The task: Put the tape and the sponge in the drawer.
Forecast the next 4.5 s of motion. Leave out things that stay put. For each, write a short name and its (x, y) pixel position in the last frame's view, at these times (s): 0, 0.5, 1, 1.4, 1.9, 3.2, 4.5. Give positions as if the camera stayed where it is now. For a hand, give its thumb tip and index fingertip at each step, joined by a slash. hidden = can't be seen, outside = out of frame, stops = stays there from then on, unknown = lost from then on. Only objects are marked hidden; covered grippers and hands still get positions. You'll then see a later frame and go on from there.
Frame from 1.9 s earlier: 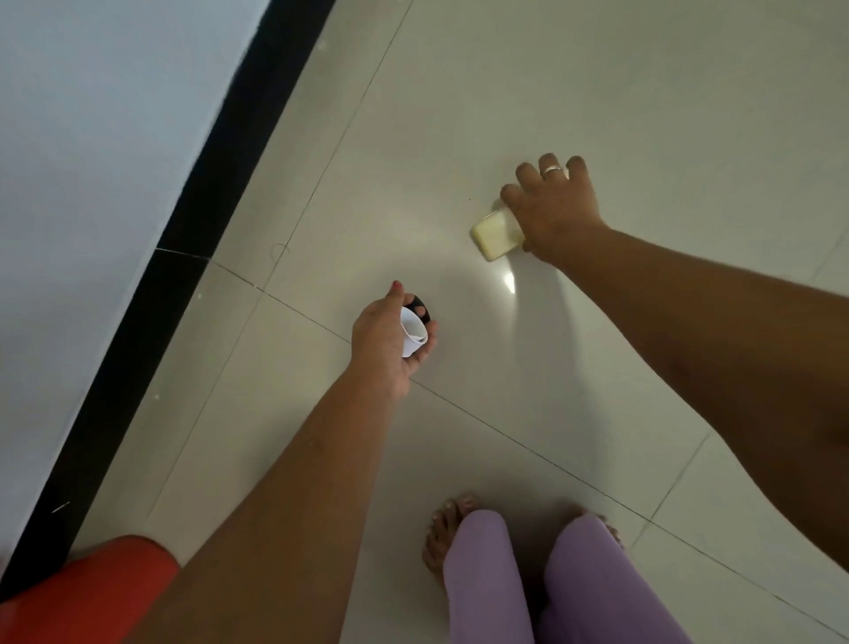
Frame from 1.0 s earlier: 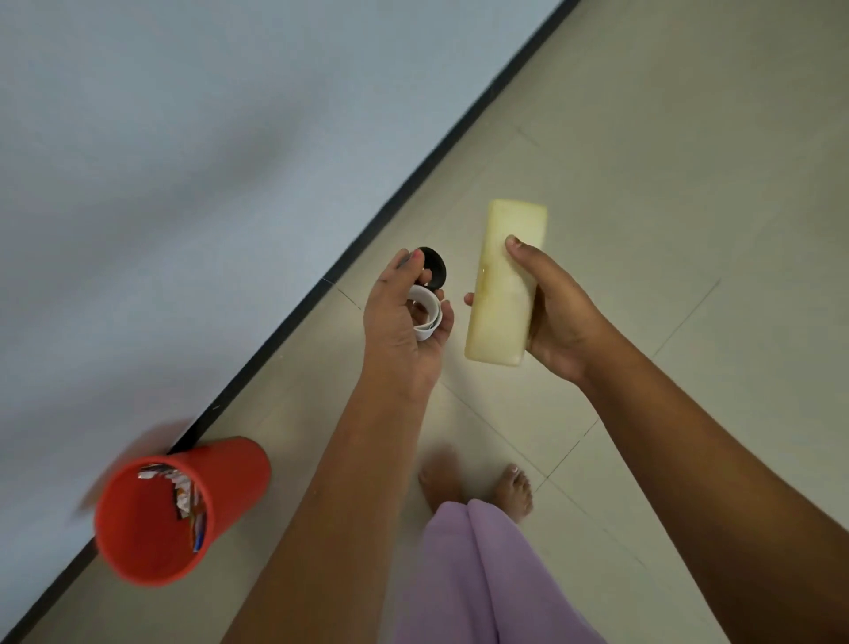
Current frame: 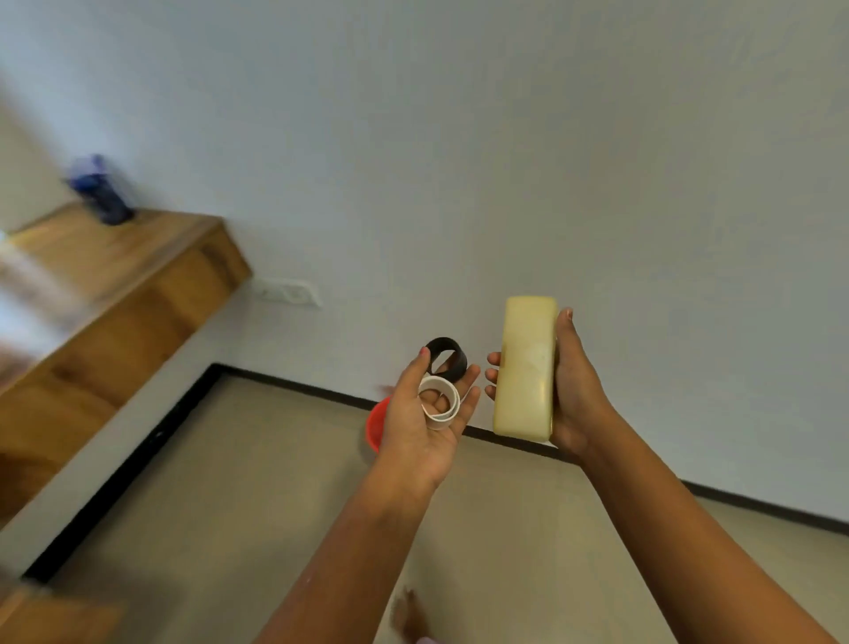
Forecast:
pale yellow sponge block: (525, 368) outside outside outside outside outside outside
black tape roll: (444, 360) outside outside outside outside outside outside
white tape roll: (438, 398) outside outside outside outside outside hidden
left hand: (433, 349)/(449, 357) outside outside outside outside outside outside
right hand: (567, 312)/(499, 343) outside outside outside outside outside outside

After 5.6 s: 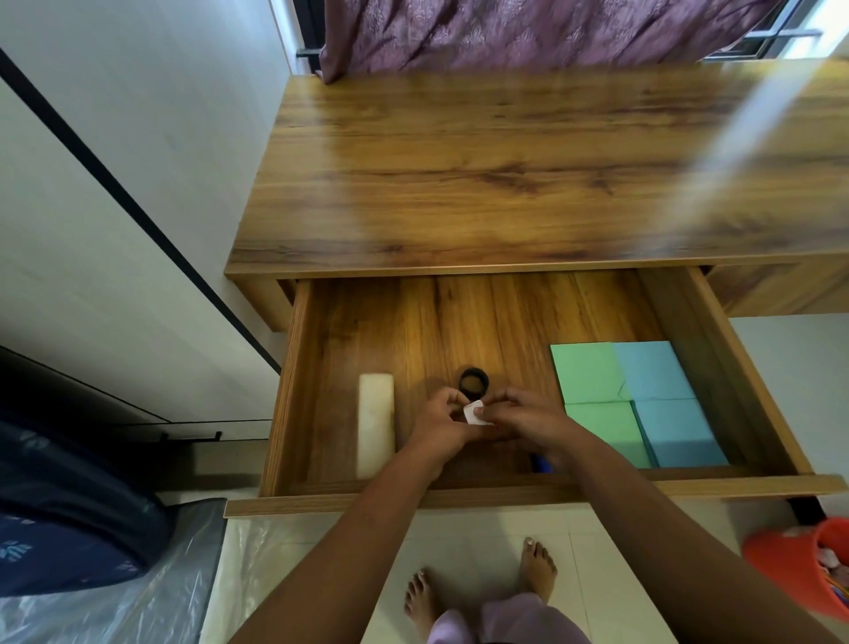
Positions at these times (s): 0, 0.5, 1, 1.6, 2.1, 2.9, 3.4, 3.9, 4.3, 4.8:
black tape roll: (474, 384) (474, 384) (474, 384) (474, 384) (474, 384) (473, 385) (479, 396) (477, 404) (476, 390) (476, 390)
white tape roll: (476, 413) (483, 445) (484, 448) (484, 449) (484, 455) (485, 456) (485, 456) (485, 456) (486, 455) (485, 436)
left hand: (499, 429)/(474, 408) (475, 460)/(469, 433) (469, 453)/(468, 437) (480, 442)/(481, 409) (471, 443)/(482, 434) (457, 424)/(464, 387) (463, 424)/(469, 385) (455, 428)/(461, 412) (476, 445)/(470, 425) (473, 432)/(472, 405)
right hand: (474, 411)/(475, 404) (478, 447)/(469, 424) (481, 445)/(469, 428) (528, 441)/(536, 398) (530, 446)/(534, 396) (506, 416)/(482, 375) (501, 418)/(481, 388) (497, 420)/(482, 395) (485, 438)/(488, 417) (489, 421)/(485, 381)

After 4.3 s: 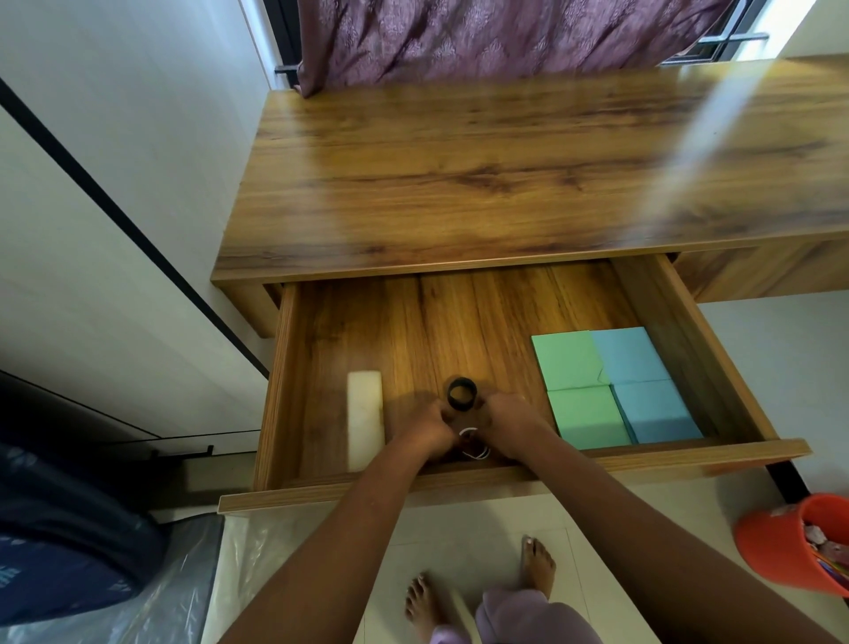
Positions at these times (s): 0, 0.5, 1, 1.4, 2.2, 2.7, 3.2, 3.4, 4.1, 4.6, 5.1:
white tape roll: (474, 444) (472, 425) (473, 423) (478, 438) (484, 444) (498, 464) stops
wooden desk drawer: (490, 386) (490, 386) (490, 386) (490, 386) (490, 386) (496, 418) (521, 453) (523, 453) (499, 392) (481, 341) (483, 320)
left hand: (463, 433)/(457, 416) (460, 421)/(458, 397) (464, 425)/(462, 414) (466, 433)/(465, 426) (480, 421)/(465, 403) (494, 453)/(477, 418) (484, 570)/(451, 484) (469, 569)/(443, 481) (445, 463)/(437, 409) (434, 388)/(431, 337) (439, 360)/(431, 297)
right hand: (472, 427)/(474, 407) (475, 410)/(469, 372) (510, 419)/(514, 381) (511, 434)/(515, 383) (521, 418)/(530, 388) (562, 481)/(558, 434) (640, 568)/(635, 475) (667, 555)/(652, 466) (639, 446)/(611, 390) (606, 375)/(583, 323) (599, 310)/(576, 286)

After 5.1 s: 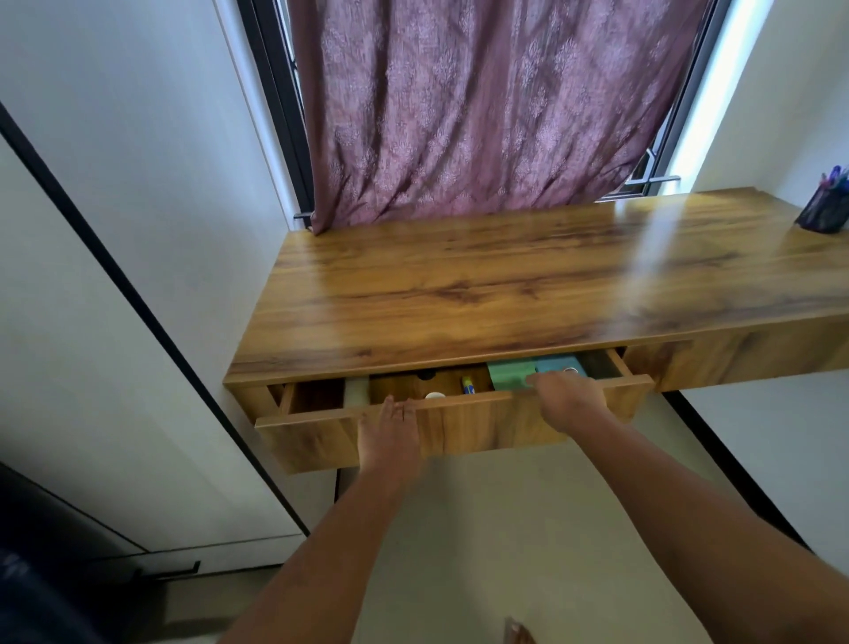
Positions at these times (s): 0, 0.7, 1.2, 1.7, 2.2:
wooden desk drawer: (454, 409) (451, 402) (452, 389) (451, 389) (454, 383)
left hand: (417, 447)/(409, 390) (415, 397)/(410, 346) (409, 368)/(420, 360) (414, 368)/(424, 361) (416, 363)/(413, 365)
right hand: (554, 398)/(534, 377) (549, 384)/(528, 333) (546, 353)/(528, 325) (536, 345)/(524, 327) (553, 400)/(539, 381)

